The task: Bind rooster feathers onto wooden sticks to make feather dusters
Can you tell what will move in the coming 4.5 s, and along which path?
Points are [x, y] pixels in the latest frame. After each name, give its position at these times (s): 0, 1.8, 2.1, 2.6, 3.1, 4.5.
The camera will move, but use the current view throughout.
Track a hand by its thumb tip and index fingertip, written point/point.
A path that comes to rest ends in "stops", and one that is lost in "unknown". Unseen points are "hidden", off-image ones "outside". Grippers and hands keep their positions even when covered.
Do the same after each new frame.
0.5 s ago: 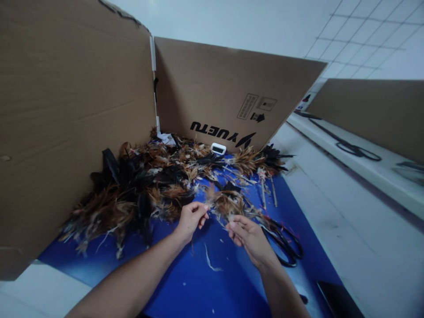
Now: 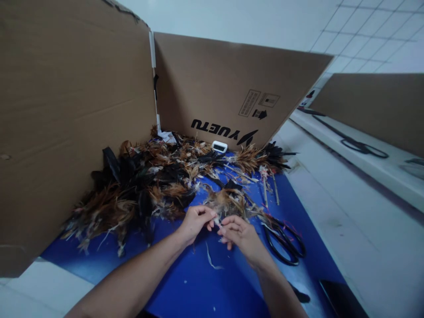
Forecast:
thin wooden stick with brown feathers bound at its tip: [212, 215] hidden [202, 203] [203, 202] [202, 200] [219, 212]
small pale feather: [219, 223] hidden [238, 230] hidden hidden hidden
right hand: [220, 229]/[224, 225] [196, 220]/[188, 219] [242, 227]/[238, 226] [236, 231]/[233, 235] [230, 211]/[222, 207] [232, 222]/[230, 219]

